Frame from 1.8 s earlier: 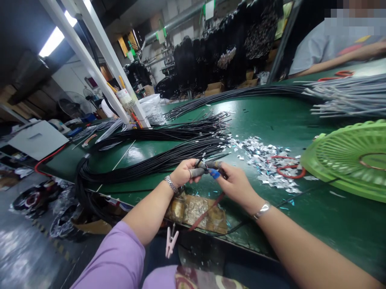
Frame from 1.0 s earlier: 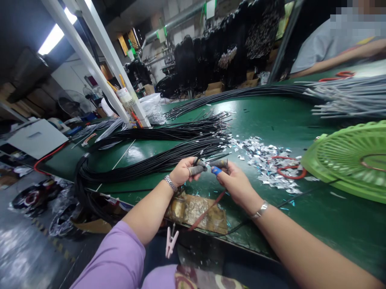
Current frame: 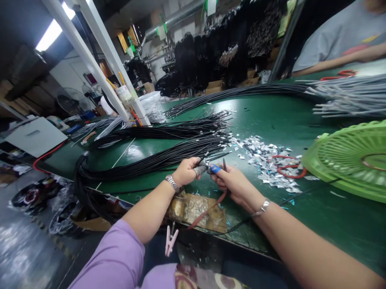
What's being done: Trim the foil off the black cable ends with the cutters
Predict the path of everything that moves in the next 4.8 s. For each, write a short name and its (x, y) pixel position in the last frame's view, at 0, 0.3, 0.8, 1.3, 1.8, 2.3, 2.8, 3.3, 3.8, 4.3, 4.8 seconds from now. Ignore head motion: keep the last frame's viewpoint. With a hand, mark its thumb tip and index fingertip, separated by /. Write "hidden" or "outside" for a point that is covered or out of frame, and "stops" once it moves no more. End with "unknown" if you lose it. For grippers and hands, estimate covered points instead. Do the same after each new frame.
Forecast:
small cutters: (224, 167) (222, 168) (226, 166) (217, 166) (219, 172) (220, 173) (221, 172) (220, 174) (222, 170) (226, 166) (228, 165)
left hand: (211, 168)/(203, 171) (211, 167)/(201, 173) (211, 169)/(203, 173) (207, 161)/(202, 164) (208, 168)/(204, 169) (209, 168)/(204, 169) (207, 171)/(204, 170) (209, 177)/(207, 175) (209, 167)/(202, 165) (211, 171)/(206, 170) (214, 174)/(207, 172)
right hand: (206, 166)/(212, 171) (207, 168)/(215, 173) (212, 166)/(216, 170) (214, 169)/(213, 171) (213, 171)/(215, 176) (215, 172)/(217, 177) (207, 171)/(208, 167) (211, 175)/(215, 179) (216, 172)/(211, 160) (213, 166)/(213, 161) (211, 167)/(213, 164)

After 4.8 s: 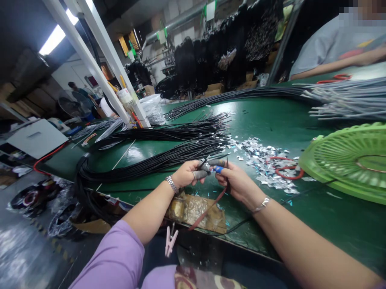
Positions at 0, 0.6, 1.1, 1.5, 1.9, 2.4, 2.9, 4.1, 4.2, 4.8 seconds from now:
small cutters: (227, 166) (225, 167) (223, 168) (217, 172) (217, 171) (226, 165) (223, 169) (227, 165) (225, 165) (223, 168)
left hand: (213, 175)/(206, 173) (209, 166)/(202, 167) (208, 170)/(203, 172) (206, 171)/(202, 175) (211, 172)/(203, 174) (213, 168)/(202, 172) (214, 172)/(203, 174) (212, 167)/(202, 170) stops
right hand: (210, 168)/(212, 165) (211, 165)/(215, 174) (207, 172)/(214, 175) (213, 175)/(215, 175) (215, 175)/(216, 175) (214, 167)/(219, 170) (211, 174)/(216, 173) (212, 163)/(215, 170) (210, 164)/(215, 170) (209, 170)/(213, 170)

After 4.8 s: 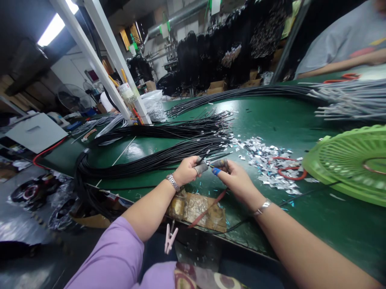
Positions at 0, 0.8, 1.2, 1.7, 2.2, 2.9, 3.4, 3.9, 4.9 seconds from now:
left hand: (215, 165)/(203, 168) (217, 167)/(205, 169) (217, 169)/(205, 169) (213, 168)/(205, 169) (209, 169)/(204, 171) (211, 173)/(209, 174) stops
right hand: (211, 169)/(214, 169) (207, 167)/(213, 169) (209, 169)/(215, 168) (216, 166)/(217, 163) (210, 165)/(217, 161) (211, 165)/(217, 166) (213, 167)/(216, 166) (211, 167)/(216, 166) (214, 173)/(213, 165)

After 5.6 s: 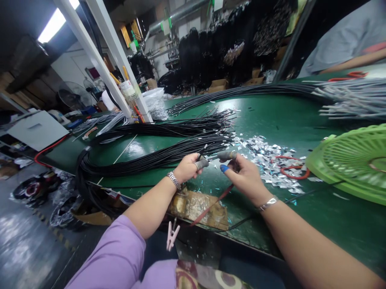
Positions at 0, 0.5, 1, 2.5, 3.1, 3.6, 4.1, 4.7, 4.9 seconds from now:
black cable with foil-wrapped ends: (200, 157) (203, 159) (204, 159) (206, 163) (203, 162) (207, 166) (200, 159) (204, 171) (207, 178)
small cutters: (232, 165) (230, 164) (234, 163) (229, 164) (223, 169) (222, 167) (229, 168) (227, 177) (221, 179)
left hand: (213, 160)/(204, 165) (214, 165)/(206, 167) (210, 165)/(207, 167) (211, 172)/(208, 170) (208, 168)/(206, 171) (211, 175)/(207, 173) (208, 166)/(205, 170) (213, 183)/(209, 182) (216, 195)/(207, 189)
right hand: (223, 166)/(219, 160) (216, 164)/(218, 157) (218, 158)/(220, 160) (218, 165)/(218, 165) (218, 171)/(213, 166) (216, 170)/(220, 168) (218, 167)/(210, 161) (216, 183)/(216, 182) (217, 188)/(217, 182)

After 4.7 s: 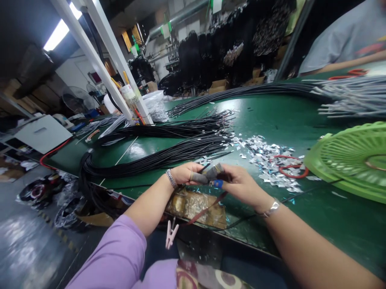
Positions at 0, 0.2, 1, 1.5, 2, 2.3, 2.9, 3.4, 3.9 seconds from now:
black cable with foil-wrapped ends: (202, 171) (205, 178) (131, 176) (142, 267) (154, 268) (153, 257) (155, 237) (158, 240) (158, 251)
small cutters: (224, 177) (219, 179) (226, 169) (188, 287) outside (196, 254) (183, 244) (184, 245) (195, 253)
left hand: (211, 182)/(207, 182) (213, 195)/(205, 189) (147, 176)/(152, 174) (153, 288)/(159, 283) outside (162, 282)/(167, 271) (165, 251)/(167, 247) (169, 251)/(169, 251) (170, 266)/(171, 266)
right hand: (213, 182)/(214, 182) (215, 188)/(215, 182) (214, 161)/(217, 168) (196, 271)/(169, 284) (189, 287)/outside (179, 247)/(192, 264) (173, 225)/(174, 235) (176, 222)/(174, 233) (186, 231)/(185, 246)

